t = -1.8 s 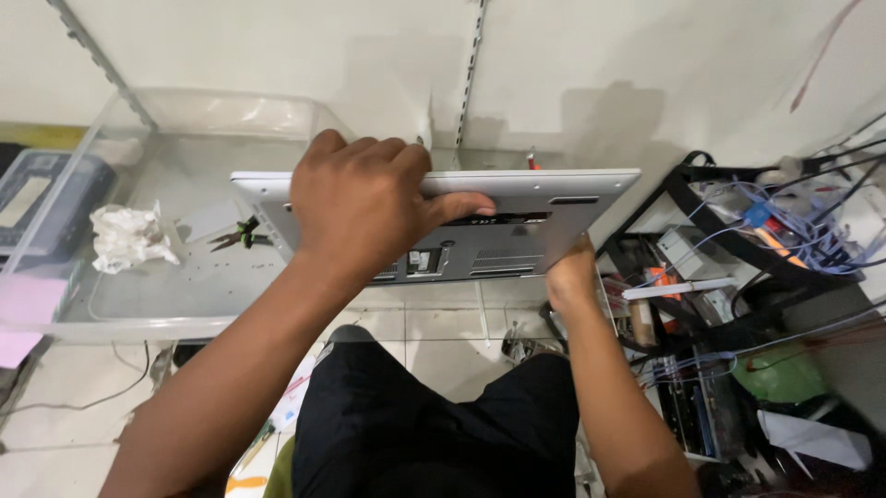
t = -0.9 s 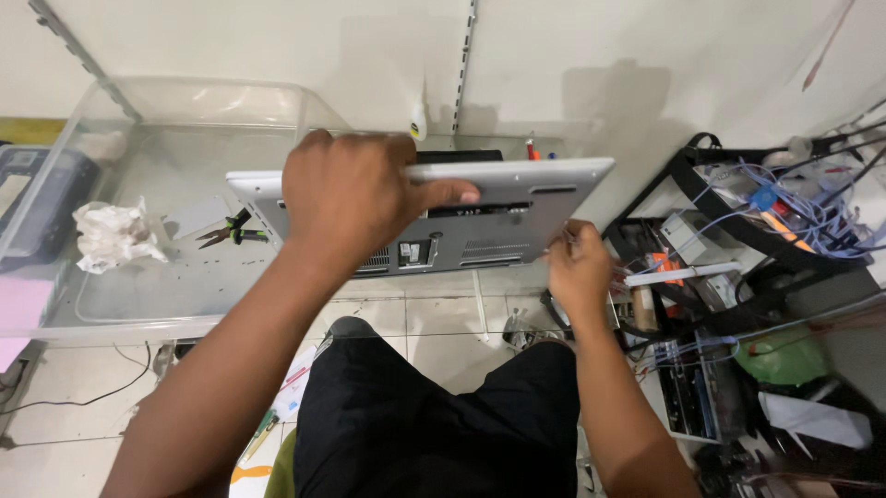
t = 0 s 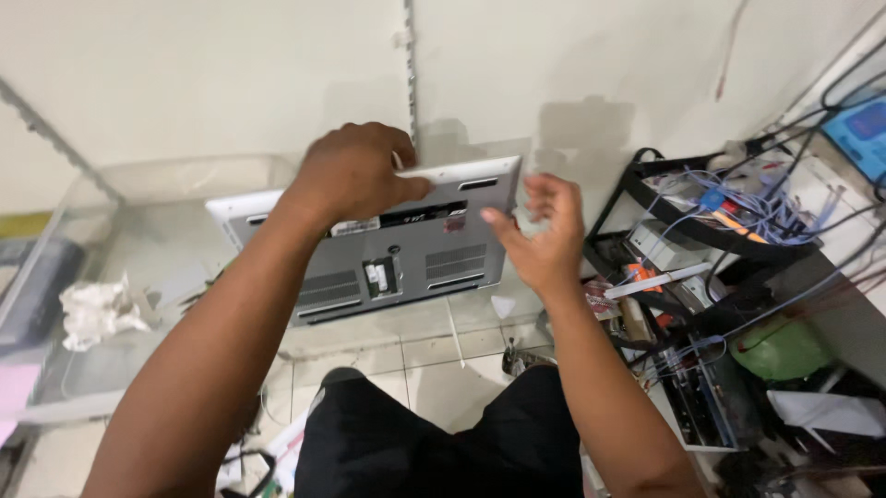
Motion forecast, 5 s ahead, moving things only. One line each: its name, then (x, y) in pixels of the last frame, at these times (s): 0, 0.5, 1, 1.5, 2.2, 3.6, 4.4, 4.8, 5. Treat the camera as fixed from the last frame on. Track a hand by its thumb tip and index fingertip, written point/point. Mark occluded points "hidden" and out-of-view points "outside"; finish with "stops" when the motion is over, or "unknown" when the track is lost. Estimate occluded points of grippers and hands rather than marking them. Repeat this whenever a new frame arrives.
left hand: (436, 189)/(409, 169) (499, 159)/(476, 166) (509, 169)/(477, 172) (482, 168)/(461, 152) (454, 170)/(436, 163) (521, 164)/(485, 167) (515, 164)/(480, 165) (479, 164)/(457, 139) (475, 165)/(454, 150)
right hand: (486, 213)/(535, 183) (475, 196)/(534, 160) (476, 214)/(531, 161) (469, 210)/(530, 166) (462, 222)/(504, 161) (476, 196)/(532, 165) (469, 206)/(529, 175) stops

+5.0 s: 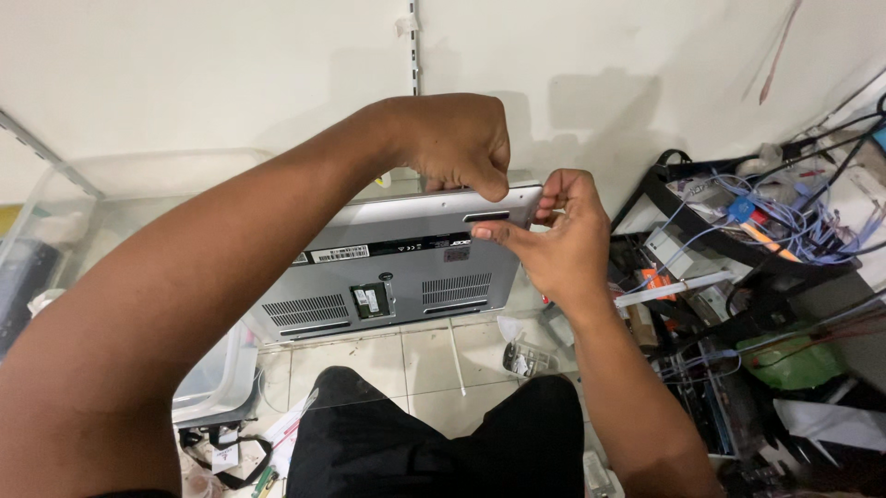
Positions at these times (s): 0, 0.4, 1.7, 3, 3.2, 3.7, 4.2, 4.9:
silver laptop: (371, 268) (375, 265) (370, 268) (363, 268) (360, 268) (348, 273) (355, 266) (359, 264)
silver laptop bottom cover: (371, 271) (375, 268) (370, 271) (363, 271) (360, 271) (348, 275) (356, 269) (359, 267)
small translucent plastic pry pick: (509, 328) (509, 328) (516, 331) (507, 180) (501, 179) (500, 182) (482, 184) (439, 190)
left hand: (484, 192)/(459, 176) (503, 192)/(478, 195) (509, 186)/(479, 193) (504, 174)/(482, 188) (492, 170)/(474, 193) (407, 217)/(345, 236) (418, 260)/(352, 222) (424, 257)/(351, 218)
right hand: (477, 226)/(546, 199) (479, 231)/(548, 195) (513, 350)/(514, 318) (512, 169)/(502, 177) (506, 174)/(494, 176) (508, 187)/(501, 184) (506, 191)/(480, 189) (458, 187)/(443, 192)

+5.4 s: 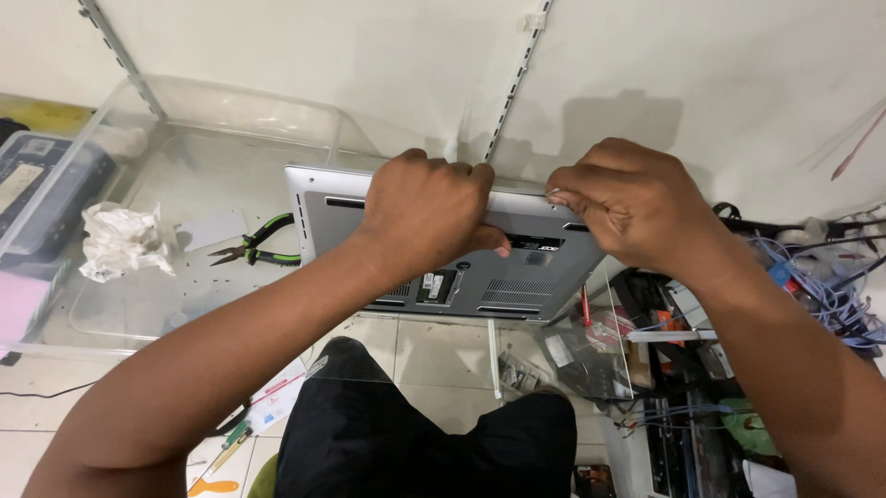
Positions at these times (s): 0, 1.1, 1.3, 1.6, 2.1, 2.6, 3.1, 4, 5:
small translucent plastic pry pick: (554, 192) (567, 177) (566, 175) (569, 176) (566, 175) (565, 178) (562, 176) (510, 186) (485, 181)
left hand: (508, 253)/(455, 201) (531, 243)/(545, 190) (524, 260)/(539, 186) (511, 253)/(531, 181) (526, 265)/(534, 188) (470, 278)/(502, 179) (474, 272)/(497, 183) (426, 188)/(366, 190) (350, 166)/(353, 148)
right hand: (562, 192)/(550, 192) (558, 190)/(568, 189) (558, 186)/(566, 187) (563, 183)/(572, 184) (559, 180)/(569, 182) (558, 183)/(567, 184) (555, 180)/(566, 181) (520, 200)/(516, 195) (490, 194)/(486, 176)

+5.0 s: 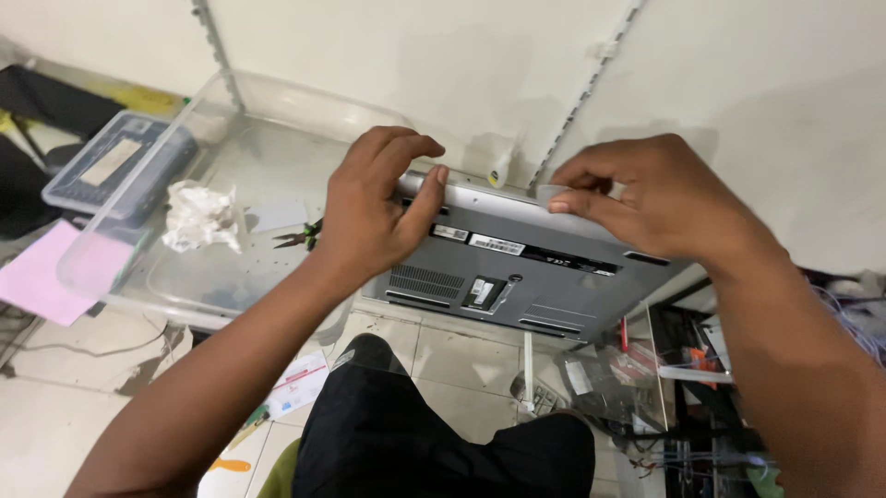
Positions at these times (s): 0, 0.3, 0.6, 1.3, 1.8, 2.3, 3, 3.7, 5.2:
small translucent plastic pry pick: (551, 195) (522, 200) (505, 187) (513, 173) (516, 169) (526, 179) (520, 173) (516, 185) (412, 169)
left hand: (436, 169)/(437, 153) (416, 157)/(384, 198) (405, 162)/(390, 197) (511, 245)/(495, 185) (486, 263)/(501, 174) (485, 275)/(499, 182) (472, 240)/(485, 175) (460, 286)/(485, 181) (368, 168)/(356, 208)
right hand: (556, 207)/(552, 191) (526, 209)/(526, 204) (505, 191)/(503, 189) (507, 184)/(513, 181) (515, 179)/(517, 176) (527, 184)/(526, 184) (526, 177)/(526, 179) (522, 190)/(526, 184) (412, 179)/(419, 177)

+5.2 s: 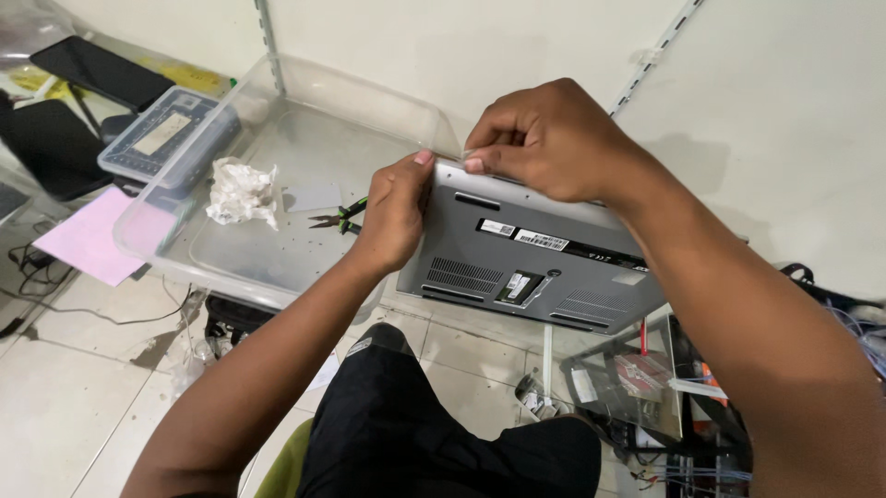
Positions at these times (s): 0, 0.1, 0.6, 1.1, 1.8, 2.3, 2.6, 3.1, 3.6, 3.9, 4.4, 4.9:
small translucent plastic pry pick: (469, 155) (471, 155) (467, 152) (471, 155) (466, 146) (453, 142) (447, 144) (478, 150) (453, 152) (466, 145) (561, 124) (624, 367)
left hand: (426, 151)/(411, 190) (429, 150)/(411, 191) (430, 143)/(401, 184) (425, 164)/(440, 159) (426, 156)/(442, 160) (427, 154)/(446, 157) (426, 154)/(444, 161) (426, 160)/(438, 167) (423, 160)/(445, 166) (426, 160)/(448, 163) (421, 161)/(438, 169) (423, 163)/(443, 172)
right hand: (469, 165)/(475, 164) (469, 165)/(475, 164) (468, 156)/(473, 158) (477, 161)/(476, 163) (469, 148)/(467, 154) (462, 144)/(466, 153) (456, 136)/(464, 154) (487, 156)/(487, 156) (457, 158)/(466, 162) (469, 150)/(471, 153) (564, 128)/(559, 106) (631, 375)/(622, 355)

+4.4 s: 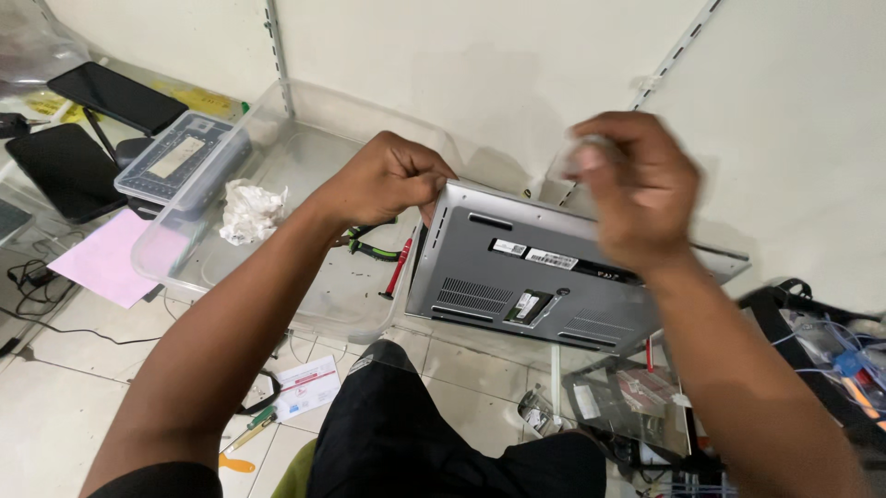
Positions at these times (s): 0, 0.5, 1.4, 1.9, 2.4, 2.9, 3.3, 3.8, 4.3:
silver laptop: (548, 271) (558, 270) (578, 280) (577, 277) (578, 279) (578, 275) (579, 274) (580, 272) (462, 210)
silver laptop bottom cover: (548, 274) (558, 274) (577, 285) (579, 288) (575, 295) (576, 306) (573, 313) (577, 325) (629, 257)
small translucent plastic pry pick: (581, 155) (634, 383) (651, 379) (651, 379) hidden hidden hidden hidden hidden
left hand: (438, 185)/(454, 193) (440, 187)/(459, 196) (577, 211)/(554, 226) (566, 218)/(545, 224) (554, 213)/(528, 212) (499, 197)/(485, 212) (513, 204)/(451, 200) (512, 201)/(450, 202) (461, 175)/(474, 201)
right hand: (580, 157)/(575, 136) (641, 390)/(631, 370) (576, 267)/(617, 233) (539, 279)/(612, 230) (537, 278)/(611, 237) (542, 287)/(595, 248) (531, 297)/(588, 252) (530, 309)/(573, 262) (697, 272)/(766, 234)

